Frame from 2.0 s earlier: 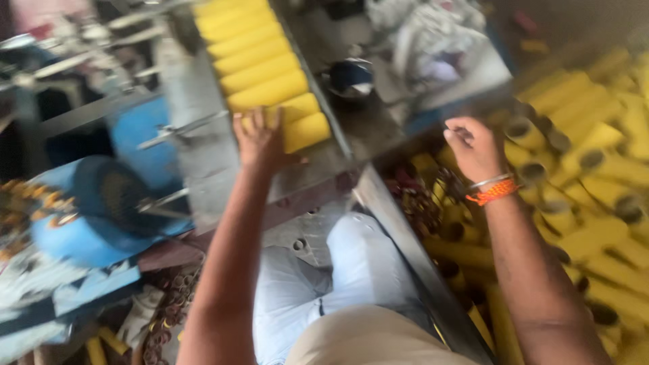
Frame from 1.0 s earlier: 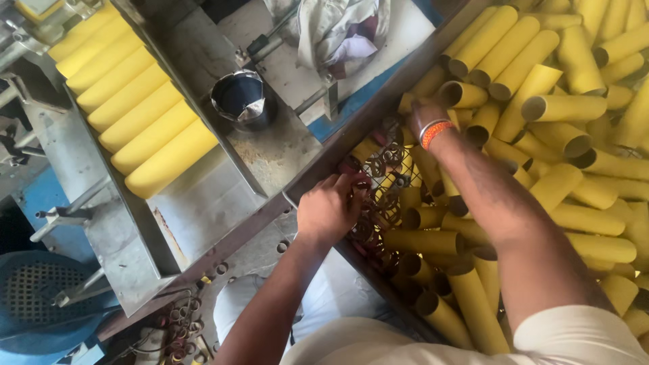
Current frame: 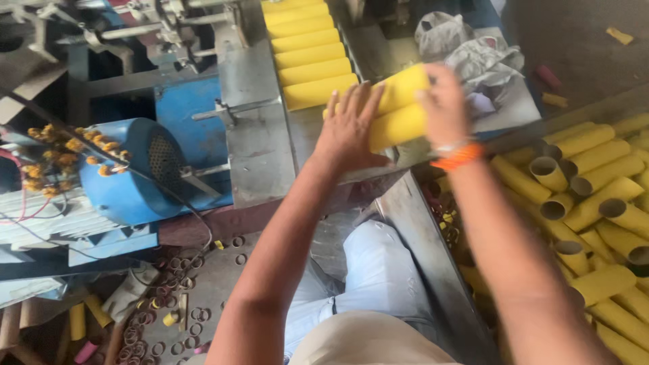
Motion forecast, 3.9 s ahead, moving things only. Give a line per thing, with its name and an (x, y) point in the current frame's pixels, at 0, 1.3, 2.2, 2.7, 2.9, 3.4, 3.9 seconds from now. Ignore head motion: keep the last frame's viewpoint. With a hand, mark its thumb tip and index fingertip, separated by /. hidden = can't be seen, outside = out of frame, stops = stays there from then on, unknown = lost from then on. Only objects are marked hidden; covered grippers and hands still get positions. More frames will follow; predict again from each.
pair of yellow tubes: (380, 112) (309, 80) stops
pair of yellow tubes: hidden (480, 217) (437, 125) (325, 136) (331, 134) (312, 96) (312, 96)
left hand: (388, 167)/(379, 85) (455, 214)/(453, 200) (421, 186)/(391, 117) (335, 170)/(320, 110) (343, 173)/(330, 111) (450, 210)/(446, 186) (451, 210)/(444, 195)
right hand: (418, 95)/(423, 68) (469, 244)/(470, 240) (487, 104)/(501, 72) (373, 113)/(379, 104) (462, 158)/(466, 153) (482, 229)/(479, 217) (458, 202)/(453, 197)

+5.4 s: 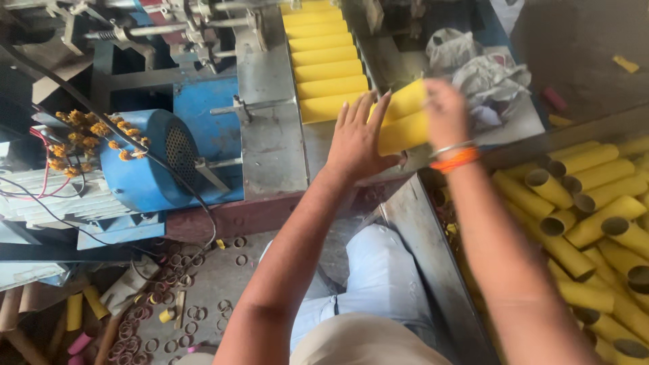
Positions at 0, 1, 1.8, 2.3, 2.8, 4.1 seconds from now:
pair of yellow tubes: (390, 122) (363, 101) stops
pair of yellow tubes: hidden hidden (532, 205) (358, 149) (359, 65) (359, 65)
left hand: (400, 159)/(385, 92) (476, 212)/(478, 190) (499, 206)/(490, 160) (371, 180)/(368, 120) (466, 213)/(465, 172) (472, 233)/(466, 211)
right hand: (427, 97)/(422, 80) (466, 246)/(463, 234) (574, 209)/(560, 197) (414, 141)/(404, 131) (496, 258)/(492, 246) (496, 275)/(498, 278)

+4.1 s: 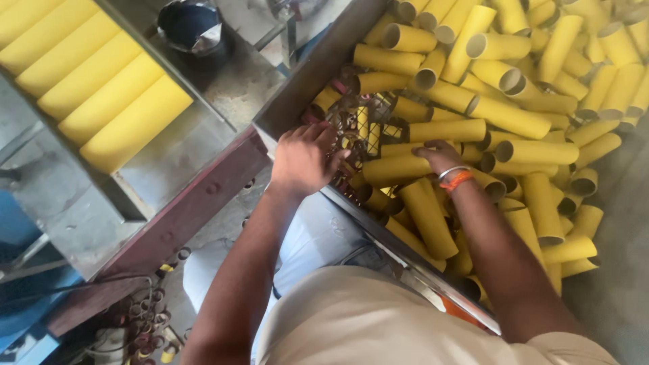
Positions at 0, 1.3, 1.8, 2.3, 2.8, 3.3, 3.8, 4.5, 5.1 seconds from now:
pair of yellow tubes: (404, 164) (151, 124) (93, 77) stops
pair of yellow tubes: hidden hidden (397, 47) (399, 43) (419, 32) (386, 81) (248, 68) (128, 129) (66, 87)
left hand: (346, 153)/(330, 132) (194, 150)/(165, 113) (338, 137)/(332, 104) (343, 149)/(327, 133) (341, 149)/(327, 131) (340, 143)/(332, 123) (248, 137)/(158, 63) (228, 116)/(187, 70) (334, 147)/(320, 118)
right hand: (413, 150)/(420, 148) outside (420, 84)/(430, 58) (417, 60)/(389, 47) (453, 32)/(451, 24) (417, 88)/(411, 70) (305, 47)/(298, 33) (416, 107)/(412, 98) (391, 163)/(375, 144)

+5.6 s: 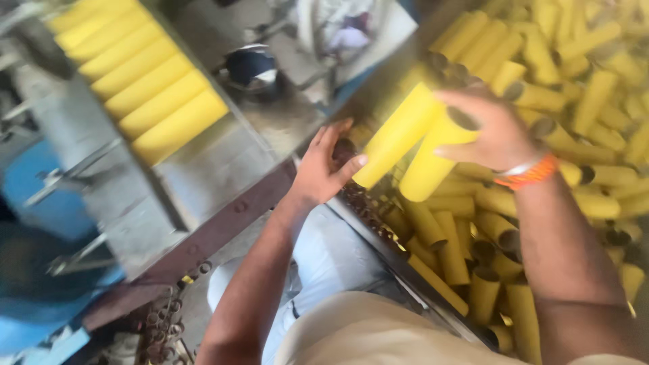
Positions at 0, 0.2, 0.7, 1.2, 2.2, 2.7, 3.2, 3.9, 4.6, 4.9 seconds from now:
pair of yellow tubes: (418, 144) (343, 128) (207, 146) (170, 121) stops
pair of yellow tubes: hidden hidden hidden hidden (402, 183) (240, 147) (207, 160) (173, 120) stops
pair of yellow tubes: hidden hidden hidden hidden hidden hidden hidden hidden (374, 120) (238, 156)
left hand: (368, 159)/(349, 120) (315, 158)/(277, 88) (247, 170)/(202, 112) (318, 151)/(295, 116) (360, 167)/(346, 134) (261, 186)/(210, 102) (299, 163)/(267, 114) (364, 178)/(360, 163) (265, 182)/(253, 158) (242, 189)/(173, 144)
right hand: (440, 150)/(438, 96) (399, 111)/(399, 60) (257, 132)/(250, 94) (431, 169)/(428, 163) (418, 156)/(410, 142) (244, 115)/(232, 96) (428, 152)/(426, 145) (410, 195)/(412, 187) (439, 91)/(435, 95) (293, 124)/(271, 115)

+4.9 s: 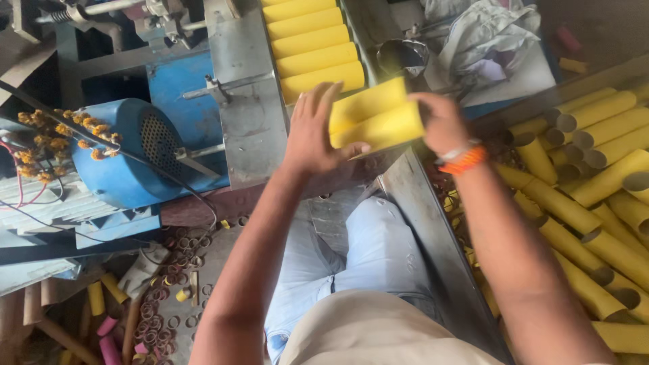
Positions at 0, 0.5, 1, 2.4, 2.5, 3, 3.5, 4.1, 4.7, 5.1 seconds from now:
pair of yellow tubes: (373, 119) (335, 121) (326, 89) stops
pair of yellow tubes: hidden hidden hidden (437, 137) (425, 138) (342, 117) (327, 98) stops
pair of yellow tubes: hidden hidden hidden hidden hidden hidden hidden hidden (501, 264) (495, 138)
left hand: (364, 147)/(333, 85) (340, 162)/(329, 100) (467, 203)/(470, 176) (358, 196)/(354, 194) (354, 194)/(350, 189) (348, 155)/(329, 90) (427, 173)/(423, 130) (455, 200)/(455, 178) (462, 199)/(463, 177) (374, 184)/(369, 173)
right hand: (418, 115)/(403, 100) (484, 171)/(484, 159) (470, 271)/(466, 259) (494, 125)/(498, 112) (482, 122)/(488, 104) (370, 96)/(371, 87) (518, 231)/(518, 226) (443, 281)/(429, 273) (516, 259)/(502, 251) (573, 136)/(574, 128)

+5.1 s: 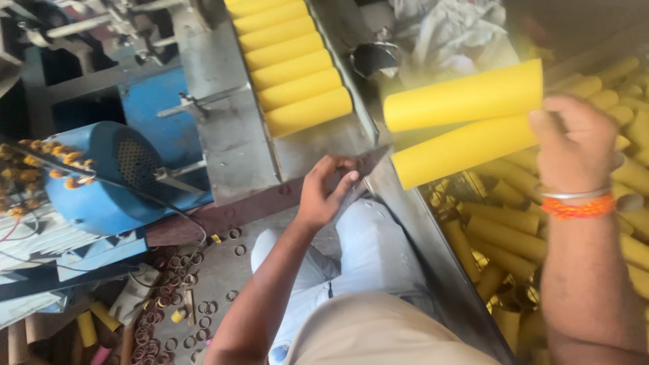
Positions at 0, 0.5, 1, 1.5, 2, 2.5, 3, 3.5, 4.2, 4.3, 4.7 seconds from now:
pair of yellow tubes: (464, 122) (364, 124) (320, 129) (292, 99) stops
pair of yellow tubes: hidden hidden hidden (485, 224) (484, 224) (500, 162) (442, 139) (317, 115) (299, 118) stops
left hand: (356, 175)/(350, 165) (323, 172)/(286, 116) (330, 159)/(312, 106) (448, 199)/(454, 163) (437, 199)/(436, 174) (427, 209)/(429, 203) (377, 214)/(366, 216) (328, 153)/(288, 96) (393, 175)/(389, 135) (429, 198)/(431, 162) (430, 204)/(426, 178)
right hand: (535, 114)/(535, 106) (415, 96)/(414, 76) (430, 117)/(430, 114) (510, 228)/(521, 222) (505, 231)/(522, 218) (549, 166)/(552, 161) (498, 128)/(502, 116) (356, 91)/(353, 74) (496, 225)/(494, 219) (475, 236)/(474, 225) (439, 244)/(430, 216)

